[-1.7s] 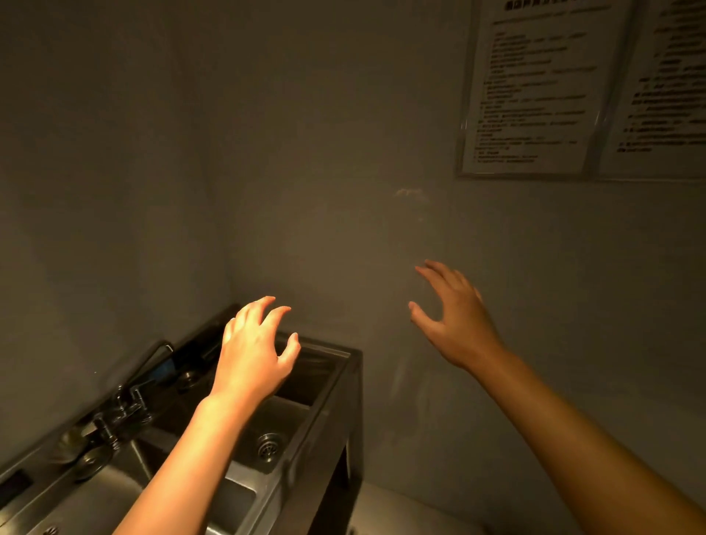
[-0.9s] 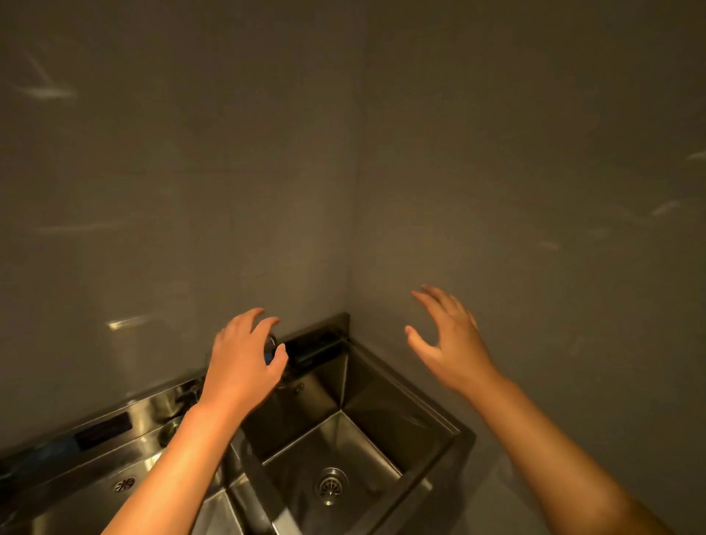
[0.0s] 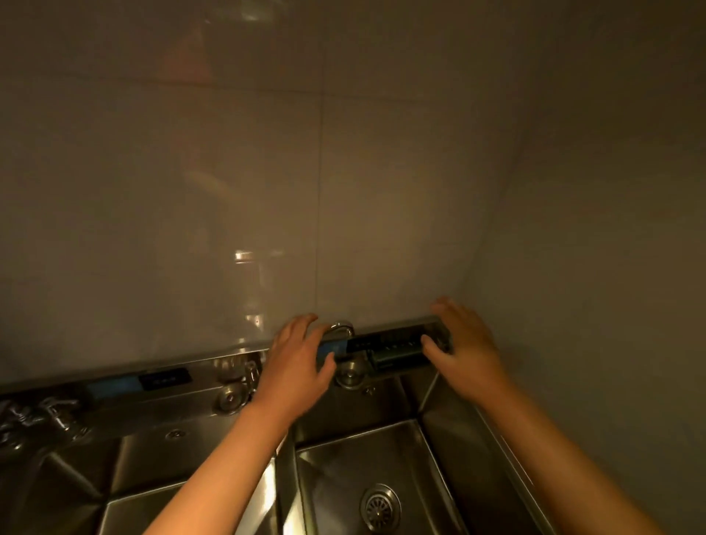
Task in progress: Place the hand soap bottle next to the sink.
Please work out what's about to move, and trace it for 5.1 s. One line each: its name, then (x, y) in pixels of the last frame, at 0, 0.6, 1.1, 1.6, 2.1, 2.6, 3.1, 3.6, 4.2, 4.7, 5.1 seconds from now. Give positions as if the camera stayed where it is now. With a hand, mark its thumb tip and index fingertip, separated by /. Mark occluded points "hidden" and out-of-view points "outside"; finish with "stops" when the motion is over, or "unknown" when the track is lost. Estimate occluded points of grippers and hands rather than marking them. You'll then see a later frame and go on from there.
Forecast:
dark green pump soap bottle: (398, 355) (398, 355) (398, 355) (405, 358) (405, 353) (390, 328) (325, 323) (321, 361) (378, 390) (327, 431) outside
left hand: (332, 354)/(327, 324) (390, 349)/(384, 329) (393, 363)/(388, 342) (389, 366)/(390, 346) (394, 364)/(391, 345) (381, 361)/(369, 335) (314, 373)/(303, 332) (306, 426)/(311, 368) (392, 463)/(349, 405) (352, 505)/(333, 453) outside
right hand: (424, 338)/(431, 303) (432, 347)/(426, 321) (423, 359)/(413, 336) (423, 367)/(410, 341) (429, 356)/(408, 333) (422, 335)/(415, 316) (343, 337)/(337, 301) (333, 377)/(330, 332) (378, 405)/(396, 353) (344, 453)/(342, 381) outside/(129, 502)

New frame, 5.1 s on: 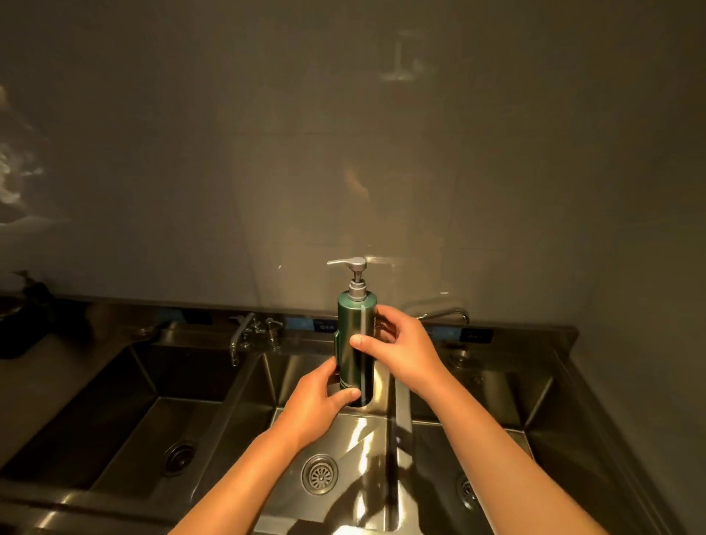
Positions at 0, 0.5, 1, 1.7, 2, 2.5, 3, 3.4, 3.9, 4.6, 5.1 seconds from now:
dark green pump soap bottle: (356, 345) (186, 357) (145, 331) (149, 296) (92, 298) (37, 299) (24, 296) (12, 302) (16, 288) (16, 290) (49, 296)
left hand: (359, 391)/(358, 357) (194, 406)/(192, 376) (152, 372)/(151, 348) (150, 330)/(151, 309) (95, 334)/(97, 310) (46, 336)/(44, 307) (27, 335)/(24, 310) (13, 336)/(17, 314) (14, 318)/(24, 302) (9, 313)/(10, 304) (36, 319)/(45, 312)
right hand: (353, 340)/(358, 311) (161, 352)/(189, 319) (124, 324)/(152, 296) (132, 285)/(158, 269) (66, 290)/(100, 270) (5, 289)/(47, 269) outside/(34, 269) outside/(24, 277) outside/(17, 266) outside/(18, 278) (33, 298)/(52, 285)

